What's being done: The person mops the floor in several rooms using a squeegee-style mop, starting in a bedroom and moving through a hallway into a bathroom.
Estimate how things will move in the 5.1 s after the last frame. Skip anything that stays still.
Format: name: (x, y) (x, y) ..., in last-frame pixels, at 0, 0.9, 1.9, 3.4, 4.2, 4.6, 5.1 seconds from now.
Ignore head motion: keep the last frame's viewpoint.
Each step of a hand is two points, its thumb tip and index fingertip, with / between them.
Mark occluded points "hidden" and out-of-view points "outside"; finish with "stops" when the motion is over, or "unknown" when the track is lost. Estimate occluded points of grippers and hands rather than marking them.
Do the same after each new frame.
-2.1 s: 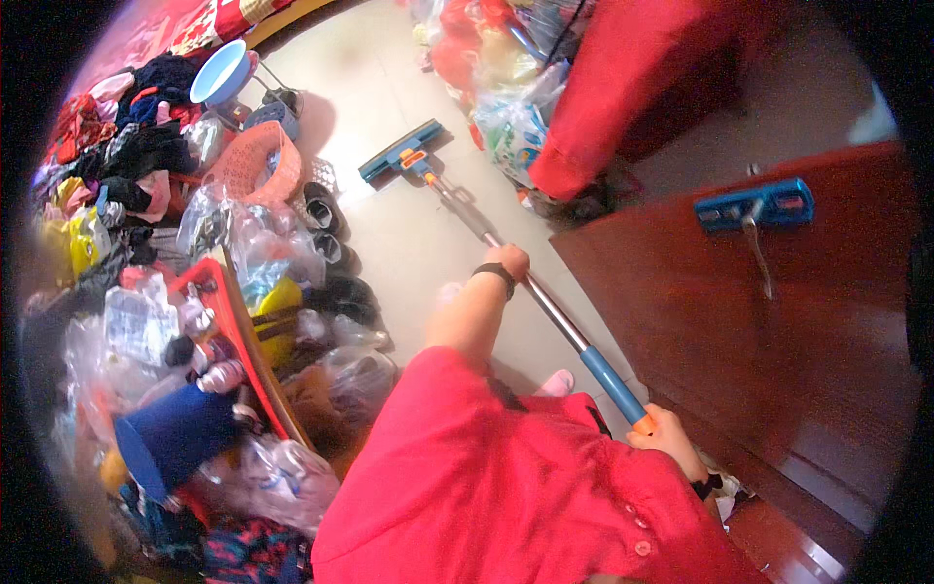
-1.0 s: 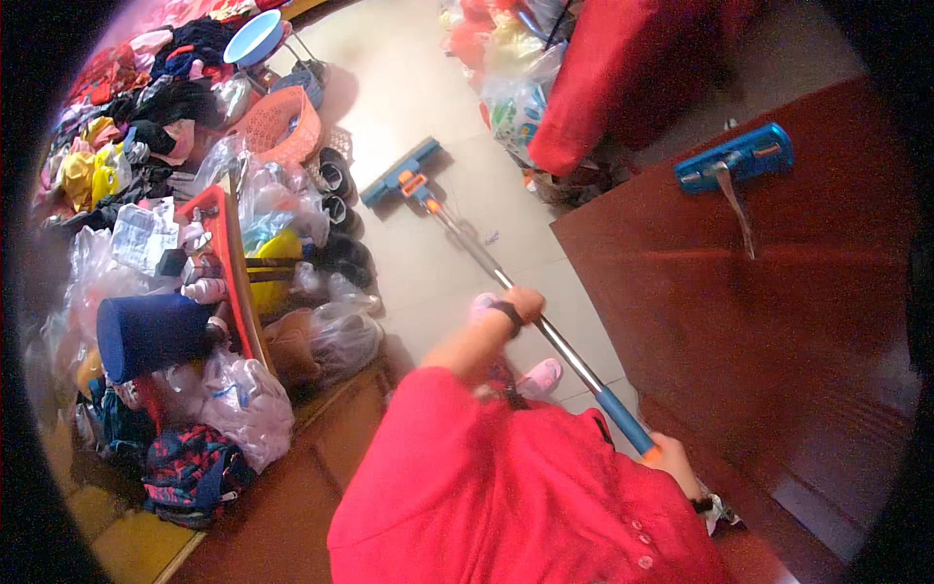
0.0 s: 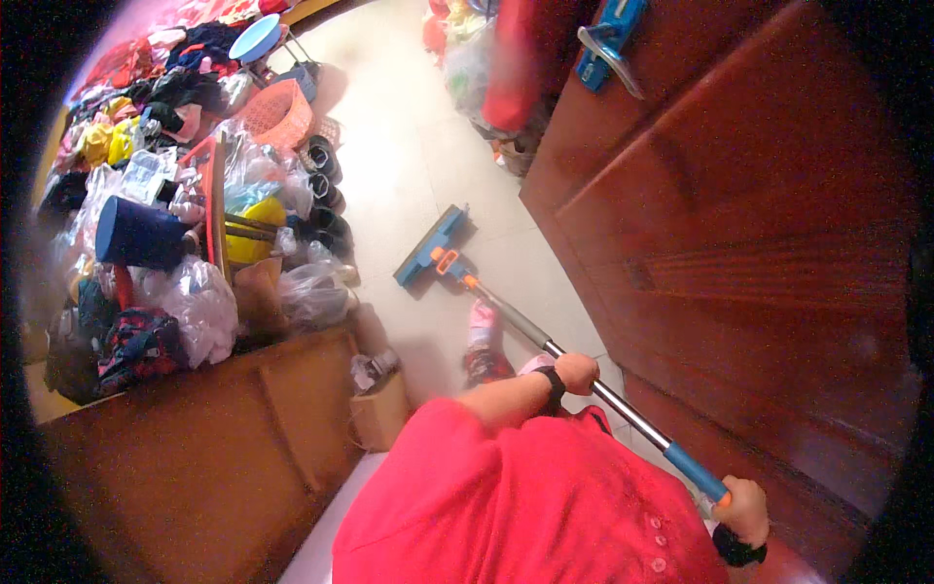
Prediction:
blue and orange squeegee mop with metal pole: (563, 358) (513, 259) (597, 422) (634, 458) (577, 388) (608, 457) (651, 529)
left hand: (581, 381)/(584, 377) (531, 282)/(531, 282) (607, 443)/(609, 439) (645, 468)/(644, 465) (570, 369)/(568, 367) (601, 448)/(601, 445) (646, 525)/(646, 520)
right hand: (717, 497)/(727, 491) (634, 440)/(651, 433) (692, 554)/(699, 554) (729, 555)/(736, 546) (668, 514)/(676, 508) (674, 570)/(681, 566) outside

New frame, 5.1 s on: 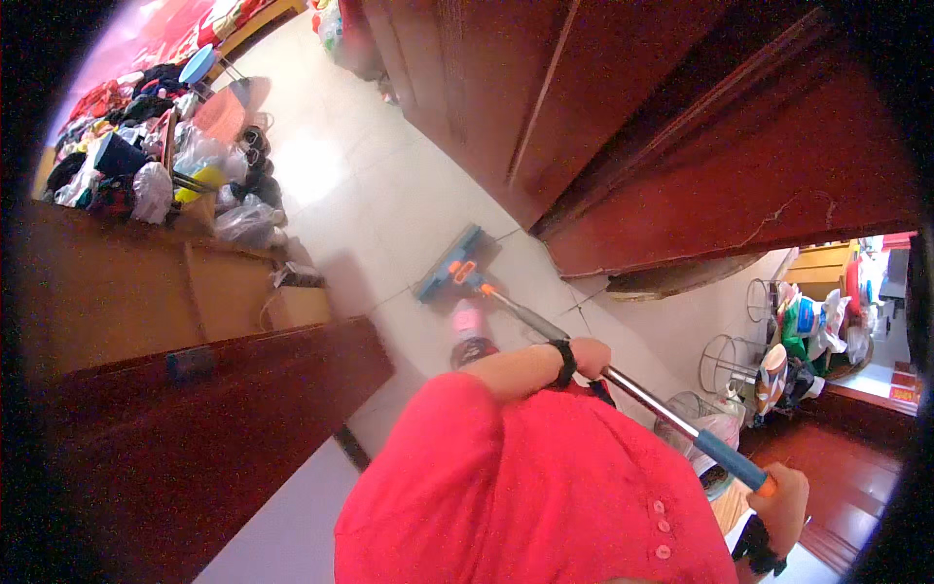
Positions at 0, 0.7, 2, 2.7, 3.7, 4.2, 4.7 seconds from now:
blue and orange squeegee mop with metal pole: (584, 356) (456, 241) (595, 396) (555, 344) (654, 442) (542, 324) (489, 258)
left hand: (593, 375)/(593, 371) (463, 254)/(464, 252) (598, 408)/(600, 406) (546, 340)/(549, 340) (624, 422)/(623, 419) (535, 322)/(538, 318) (471, 256)/(474, 255)
right hand: (754, 490)/(766, 474) (608, 359)/(615, 347) (726, 511)/(733, 504) (702, 455)/(708, 441) (797, 477)/(805, 464) (687, 439)/(696, 423) (580, 384)/(583, 364)

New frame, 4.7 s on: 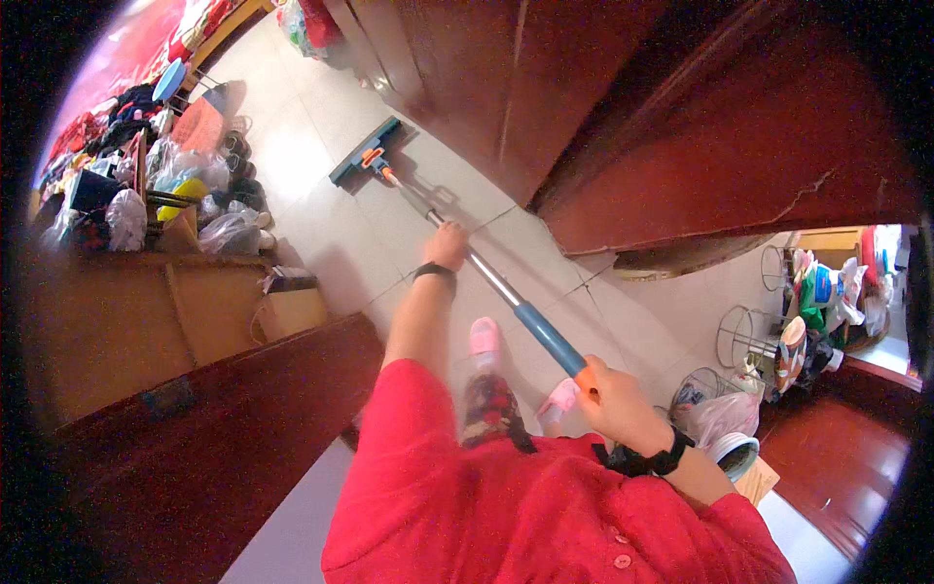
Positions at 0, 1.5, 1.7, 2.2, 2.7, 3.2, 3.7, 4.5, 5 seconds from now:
blue and orange squeegee mop with metal pole: (464, 248) (637, 493) (534, 548) (377, 557) outside outside outside (437, 548) (409, 560)
left hand: (448, 244)/(451, 242) (602, 431)/(591, 425) (519, 462)/(514, 461) (406, 536)/(400, 529) outside outside outside (409, 547)/(415, 556) (388, 572)/outside
right hand: (579, 395)/(582, 368) (846, 518)/(852, 509) outside unknown

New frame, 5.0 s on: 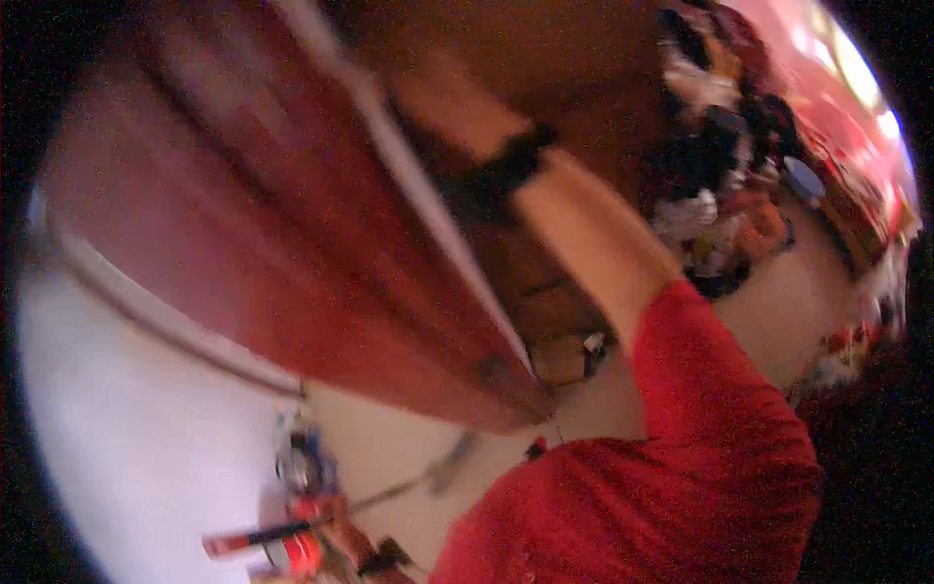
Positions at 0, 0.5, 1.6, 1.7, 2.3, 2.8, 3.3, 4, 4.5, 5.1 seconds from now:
blue and orange squeegee mop with metal pole: (343, 512) (347, 508) (320, 447) (320, 448) (303, 471) (254, 545) (258, 569) (275, 570) (257, 553) (331, 560)
left hand: (335, 493)/(323, 491) (351, 488)/(345, 487) (303, 426)/(302, 424) (302, 432)/(303, 430) (311, 455)/(308, 452) (251, 532)/(249, 530) (261, 559)/(258, 558) (277, 567)/(280, 570) (285, 548)/(287, 551) (370, 555)/(370, 555)
right hand: (376, 108)/(357, 96) (526, 434)/(522, 429) (839, 467)/(855, 470) (843, 467)/(858, 471) (743, 511)/(756, 501) (486, 506)/(494, 499) (379, 457)/(383, 452) (151, 523)/(143, 523) (156, 495)/(156, 497) (222, 536)/(224, 533)

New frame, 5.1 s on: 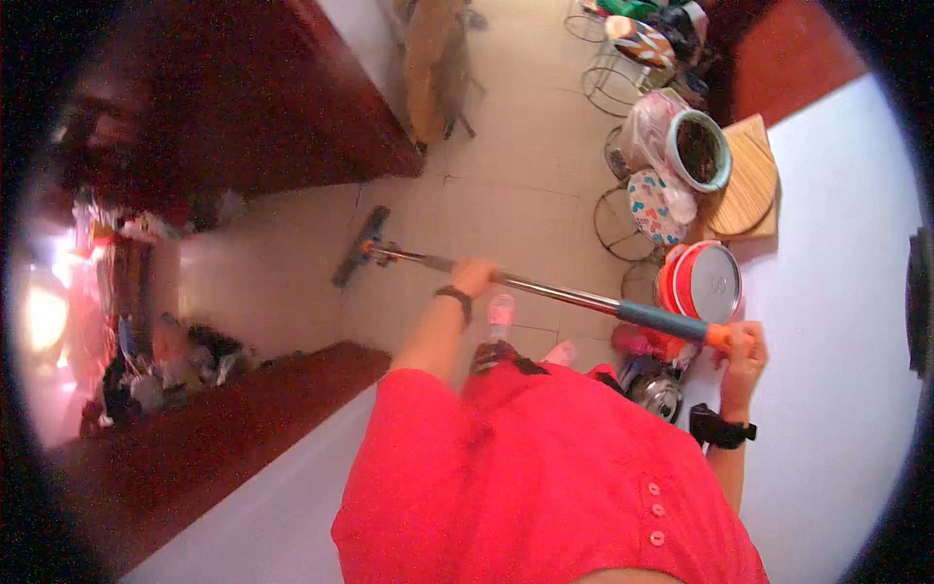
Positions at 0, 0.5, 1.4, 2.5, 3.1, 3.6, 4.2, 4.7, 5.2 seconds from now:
blue and orange squeegee mop with metal pole: (504, 279) (425, 293) (594, 377) (604, 439) (588, 453) (565, 410) (614, 529) (585, 436) (605, 450)
left hand: (492, 275)/(495, 274) (427, 298)/(427, 296) (600, 380)/(602, 377) (609, 445)/(610, 443) (593, 460)/(594, 458) (560, 383)/(559, 377) (631, 545)/(630, 541) (583, 424)/(581, 418) (602, 446)/(605, 442)
right hand: (738, 325)/(732, 331) (579, 321)/(584, 309) (759, 458)/(770, 450) (720, 552)/(725, 550) (672, 566)/(681, 563) (629, 533)/(639, 522) outside (636, 562)/(644, 556) (648, 576)/(652, 573)

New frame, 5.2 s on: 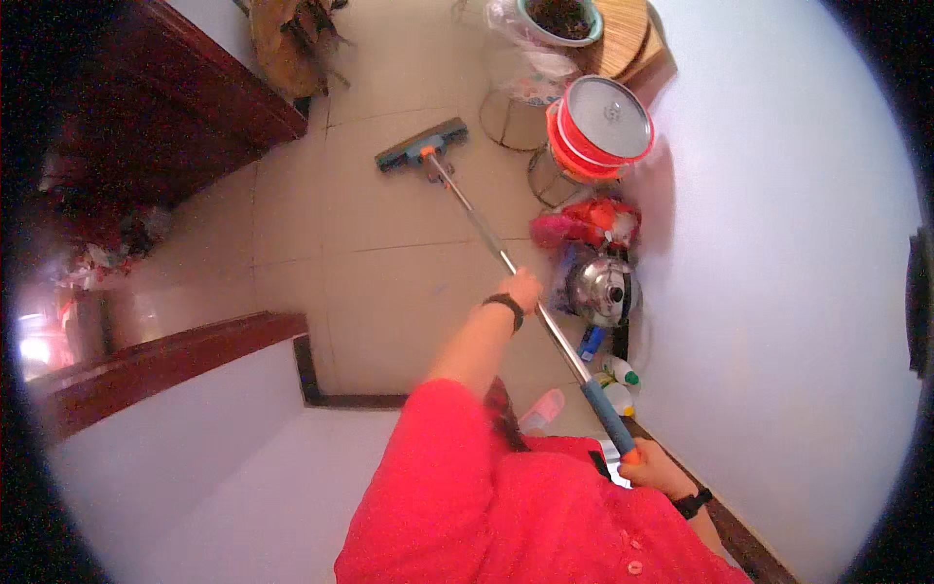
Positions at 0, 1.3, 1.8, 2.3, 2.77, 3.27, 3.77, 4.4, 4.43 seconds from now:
blue and orange squeegee mop with metal pole: (517, 274) (530, 377) (598, 484) (617, 519) (590, 466) (608, 544) (632, 579) (573, 513) (574, 514)
left hand: (525, 295)/(529, 292) (525, 373)/(525, 366) (584, 470)/(582, 465) (610, 518)/(612, 516) (580, 454)/(579, 452) (592, 531)/(592, 527) (620, 575)/(621, 573) (546, 468)/(544, 461) (547, 470)/(546, 463)
right hand: (623, 459)/(629, 456) (656, 518)/(660, 511) outside outside outside outside outside outside outside

